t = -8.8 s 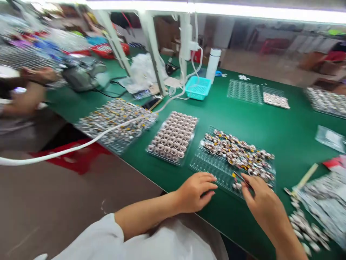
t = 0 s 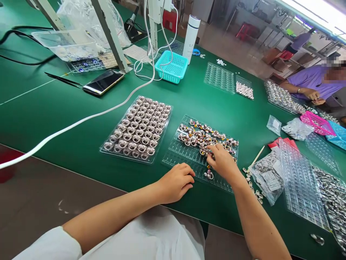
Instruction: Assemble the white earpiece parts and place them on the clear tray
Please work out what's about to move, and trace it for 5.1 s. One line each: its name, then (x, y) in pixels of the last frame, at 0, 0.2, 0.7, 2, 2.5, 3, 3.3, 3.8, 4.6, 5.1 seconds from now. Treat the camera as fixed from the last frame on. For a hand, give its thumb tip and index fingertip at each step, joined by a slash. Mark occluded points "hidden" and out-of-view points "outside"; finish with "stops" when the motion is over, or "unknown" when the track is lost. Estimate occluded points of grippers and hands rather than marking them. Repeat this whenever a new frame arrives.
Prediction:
white earpiece with yellow tab: (204, 151) (197, 164) (204, 180) (205, 188) (198, 190) (200, 184) (201, 186) (202, 188) (202, 185) (203, 185)
metal tweezers: (209, 151) (201, 166) (213, 180) (214, 192) (218, 185) (215, 185) (213, 193) (213, 193) (219, 187) (214, 194)
small bunch of white earpieces: hidden hidden (187, 134) (187, 157) stops
left hand: (192, 185)/(193, 186) (191, 184)/(194, 184) (187, 147)/(194, 142) (201, 188)/(208, 182) (197, 190)/(202, 195) (205, 181)/(204, 181) (206, 184)/(206, 182) (201, 187)/(210, 186) (202, 184)/(207, 180) (204, 187)/(208, 183)
right hand: (209, 156)/(206, 150) (201, 167)/(197, 164) (208, 180)/(204, 179) (212, 185)/(209, 185) (208, 186)/(204, 180) (213, 194)/(212, 186) (207, 194)/(208, 187) (209, 192)/(206, 188) (211, 188)/(207, 187) (210, 193)/(209, 190)

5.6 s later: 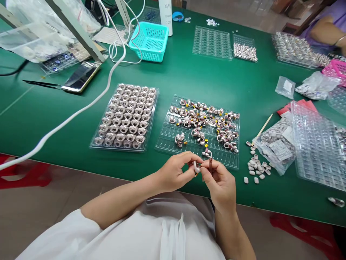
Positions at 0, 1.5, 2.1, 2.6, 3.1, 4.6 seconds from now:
white earpiece with yellow tab: (196, 168) (194, 168) (193, 169) (196, 163) (196, 160) (192, 166)
metal tweezers: (210, 168) (207, 174) (205, 174) (207, 163) (205, 162) (193, 184)
left hand: (195, 167)/(203, 165) (201, 169)/(199, 167) (199, 170)/(194, 164) (194, 167)/(199, 162) (193, 164)/(195, 161) (192, 165)/(194, 166)
right hand: (204, 169)/(202, 169) (200, 174)/(196, 170) (199, 173)/(196, 173) (199, 165)/(198, 165) (198, 162)/(196, 165) (194, 178)/(191, 174)

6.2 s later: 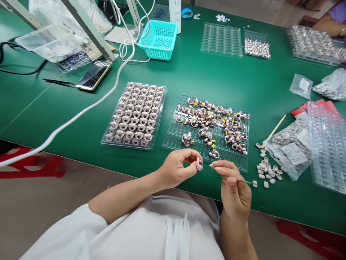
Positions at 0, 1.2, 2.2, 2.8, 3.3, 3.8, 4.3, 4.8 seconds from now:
white earpiece with yellow tab: (199, 164) (202, 168) (199, 162) (196, 157) (200, 162) (199, 166) (201, 165) (204, 169)
metal tweezers: (234, 178) (218, 166) (221, 163) (228, 174) (212, 177) (216, 167) (214, 168) (213, 168)
left hand: (200, 166)/(201, 165) (202, 168)/(208, 167) (203, 164)/(203, 161) (201, 158)/(201, 157) (202, 162)/(201, 158) (197, 163)/(204, 162) (198, 164)/(203, 162) (200, 167)/(206, 167)
right hand: (230, 178)/(217, 172) (204, 168)/(206, 169) (208, 167)/(205, 163) (218, 172)/(210, 166) (201, 171)/(203, 165) (202, 170)/(201, 170) (203, 168)/(202, 170) (204, 169)/(206, 170)

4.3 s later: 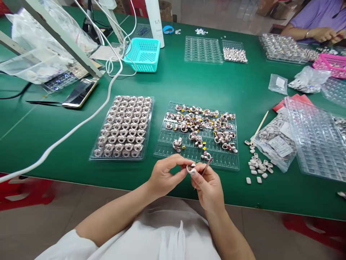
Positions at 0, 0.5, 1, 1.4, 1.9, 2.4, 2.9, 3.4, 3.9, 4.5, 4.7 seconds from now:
white earpiece with yellow tab: (191, 169) (194, 173) (192, 178) (193, 176) (190, 173) (190, 175) (194, 177) (204, 173) (200, 173) (192, 184) (188, 184)
metal tweezers: (204, 170) (203, 170) (208, 172) (209, 172) (201, 189) (197, 201) (199, 209) (270, 184) (261, 180) (203, 187) (202, 185)
small white earpiece cap: hidden hidden hidden hidden hidden hidden hidden hidden (248, 180) (197, 171) (194, 173)
left hand: (188, 169)/(193, 166) (190, 171)/(195, 170) (190, 175)/(194, 174) (192, 177)/(195, 172) (193, 172)/(194, 171) (193, 173)/(194, 172) (198, 177)/(197, 176) (206, 174)/(205, 175) (204, 172)/(202, 173) (192, 183)/(196, 181) (187, 181)/(190, 179)
right hand: (193, 172)/(194, 174) (195, 172)/(197, 173) (195, 178)/(197, 175) (195, 174)/(197, 173) (198, 178)/(194, 171) (195, 181)/(193, 177) (199, 185)/(197, 182) (261, 178)/(258, 175) (253, 174)/(256, 176) (198, 175)/(198, 171) (197, 175)/(195, 172)

